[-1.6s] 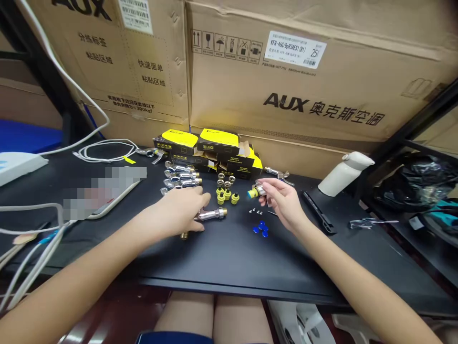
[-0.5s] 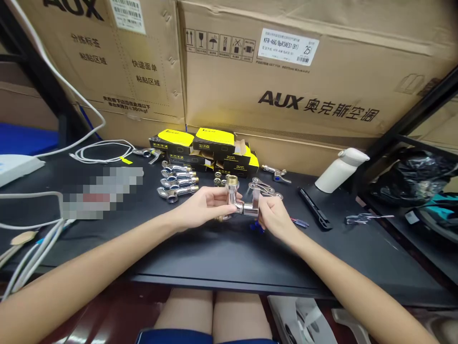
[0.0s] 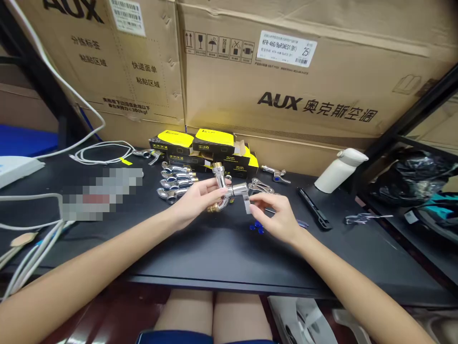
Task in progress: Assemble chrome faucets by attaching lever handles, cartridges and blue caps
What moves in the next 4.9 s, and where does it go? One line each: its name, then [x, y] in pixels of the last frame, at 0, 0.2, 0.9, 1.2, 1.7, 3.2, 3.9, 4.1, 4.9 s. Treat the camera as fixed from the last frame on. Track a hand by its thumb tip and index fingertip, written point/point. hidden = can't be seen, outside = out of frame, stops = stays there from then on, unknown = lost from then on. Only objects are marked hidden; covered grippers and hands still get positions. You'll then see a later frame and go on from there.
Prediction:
chrome faucet body: [223, 189] [228, 194] [228, 189] [226, 196] [233, 198] [220, 193] [225, 200] [218, 191] [228, 205]
chrome lever handle with fitted cartridge: [243, 192] [246, 200] [245, 201] [243, 207] [249, 212] [241, 204] [245, 217] [240, 200] [244, 225]
small blue cap: hidden hidden hidden hidden hidden [259, 222] [250, 213] [244, 195] [251, 223]
left hand: [231, 191]/[234, 183] [235, 199]/[238, 191] [234, 198]/[236, 186] [234, 193]/[235, 197] [239, 206]/[240, 198] [235, 200]/[230, 192] [238, 210]/[233, 199] [237, 199]/[229, 192] [240, 219]/[245, 197]
right hand: [250, 208]/[246, 205] [256, 202]/[245, 198] [248, 198]/[251, 212] [245, 225]/[240, 200] [250, 193]/[247, 214] [253, 231]/[253, 229] [254, 226]/[249, 213] [246, 223]/[243, 198] [249, 224]/[234, 209]

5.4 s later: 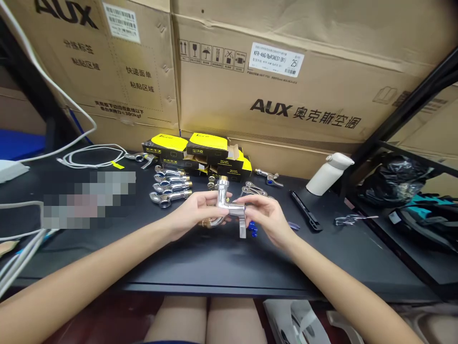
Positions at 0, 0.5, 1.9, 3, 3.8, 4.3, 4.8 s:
chrome faucet body: [223, 201] [251, 176] [288, 182] stops
chrome lever handle with fitted cartridge: [240, 213] [267, 185] [286, 185] stops
chrome faucet body: [169, 198] [169, 198] [169, 198] [187, 212] [219, 178] [230, 192] [231, 194]
brass and chrome nozzle: hidden hidden hidden [245, 187] [240, 204] [241, 216] [239, 217]
left hand: [230, 212]/[234, 197] [214, 182]/[225, 188] [208, 184]/[208, 180] [190, 214]/[185, 217] [228, 170]/[228, 181] [236, 189]/[230, 200] [238, 189]/[232, 201]
right hand: [244, 213]/[238, 203] [271, 180]/[268, 178] [299, 176]/[300, 178] [239, 187]/[233, 183] [240, 206]/[236, 193] [242, 224]/[236, 212] [247, 227]/[238, 222]

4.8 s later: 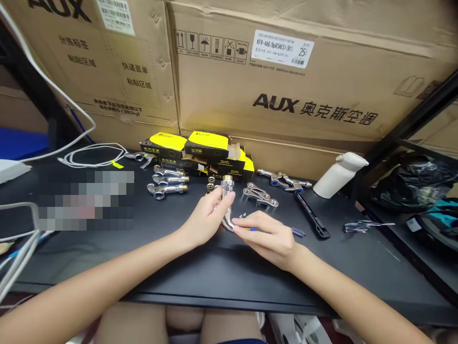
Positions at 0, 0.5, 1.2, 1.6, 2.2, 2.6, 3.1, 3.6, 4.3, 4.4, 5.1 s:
chrome faucet body: [227, 202] [222, 203] [225, 204] [227, 205] [227, 204] [230, 207] [231, 210] [232, 211] [232, 220] [231, 223] [220, 200]
brass and chrome nozzle: [235, 226] [240, 231] [244, 235] [247, 241] [250, 238] [248, 239] [250, 241] [252, 244] [250, 250] [251, 250] [213, 230]
left hand: [235, 194]/[230, 207] [230, 199]/[229, 208] [239, 220]/[238, 206] [240, 218]/[239, 210] [240, 214]/[239, 209] [242, 220]/[240, 212] [244, 223]/[241, 215] [244, 221]/[242, 213] [242, 244]/[239, 226] [244, 247]/[240, 226] [234, 192]/[228, 207]
right hand: [245, 237]/[234, 232] [244, 241]/[238, 231] [248, 244]/[241, 237] [246, 251]/[242, 234] [249, 246]/[240, 239] [245, 248]/[236, 229] [247, 252]/[242, 243] [246, 254]/[242, 239] [240, 263]/[244, 248] [240, 263]/[244, 246] [256, 205]/[250, 204]

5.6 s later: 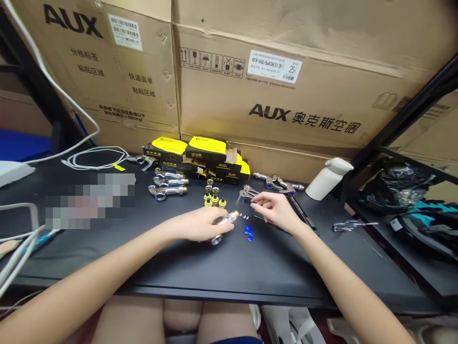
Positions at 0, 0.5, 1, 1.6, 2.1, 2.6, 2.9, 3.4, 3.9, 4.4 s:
chrome faucet body: [223, 226] [225, 226] [218, 236] [214, 237] stops
yellow valve cartridge: [208, 202] [208, 202] [208, 202] [209, 202] [208, 207] [208, 204] [218, 203] [227, 206] [230, 208] [236, 211]
chrome lever handle: [250, 195] [250, 195] [250, 195] [250, 195] [250, 195] [262, 200] [264, 201] [263, 205] [248, 204] [255, 201]
left hand: [238, 226]/[222, 232] [237, 229]/[221, 230] [231, 241]/[218, 234] [212, 210]/[206, 201] [211, 213]/[206, 207] [211, 210]/[210, 207] [223, 208]/[221, 207] [235, 217]/[235, 210] [241, 217]/[243, 211] [246, 225]/[237, 205]
right hand: [253, 205]/[253, 205] [251, 219]/[249, 221] [248, 218]/[248, 217] [251, 213]/[248, 213] [250, 214]/[248, 214] [256, 203]/[254, 199] [259, 202]/[264, 202] [263, 209]/[265, 202] [254, 209]/[250, 202] [258, 206]/[255, 199]

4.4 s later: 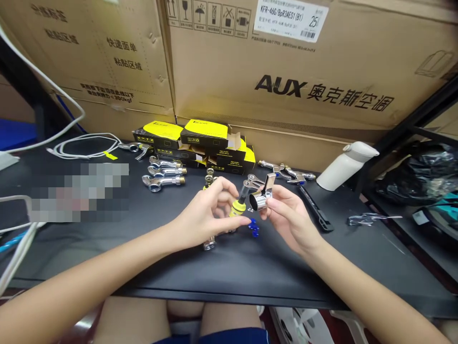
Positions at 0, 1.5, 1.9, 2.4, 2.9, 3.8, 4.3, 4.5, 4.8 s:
yellow valve cartridge: [238, 208] hidden hidden [236, 223] [240, 229] stops
chrome lever handle: [262, 195] [234, 196] [242, 207] [249, 221] [252, 222] stops
small silver screw: hidden [251, 210] [257, 203] [260, 216] [263, 225] stops
left hand: [250, 224]/[239, 199] [244, 212]/[238, 194] [247, 220]/[247, 204] [251, 240]/[256, 218] [255, 249]/[257, 224] [253, 251]/[257, 225] stops
right hand: [265, 201]/[262, 192] [254, 214]/[252, 214] [260, 207]/[260, 206] [269, 223]/[271, 213] [269, 235]/[267, 228] [267, 239]/[270, 234] [269, 243]/[260, 237] [265, 240]/[261, 231] [281, 240]/[275, 218]

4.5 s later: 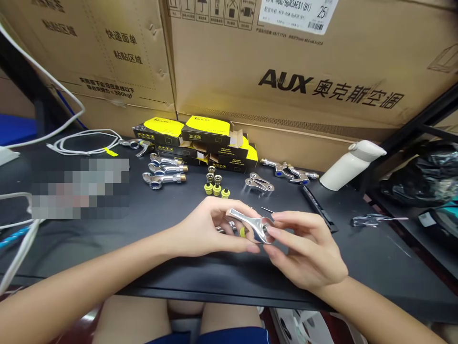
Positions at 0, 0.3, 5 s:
red and blue handled screwdriver: [268, 210] [268, 210] [338, 210]
left hand: [257, 254]/[263, 227] [257, 255]/[261, 226] [256, 252]/[250, 238]
right hand: [270, 241]/[267, 233] [288, 242]/[282, 219] [385, 191]/[386, 202]

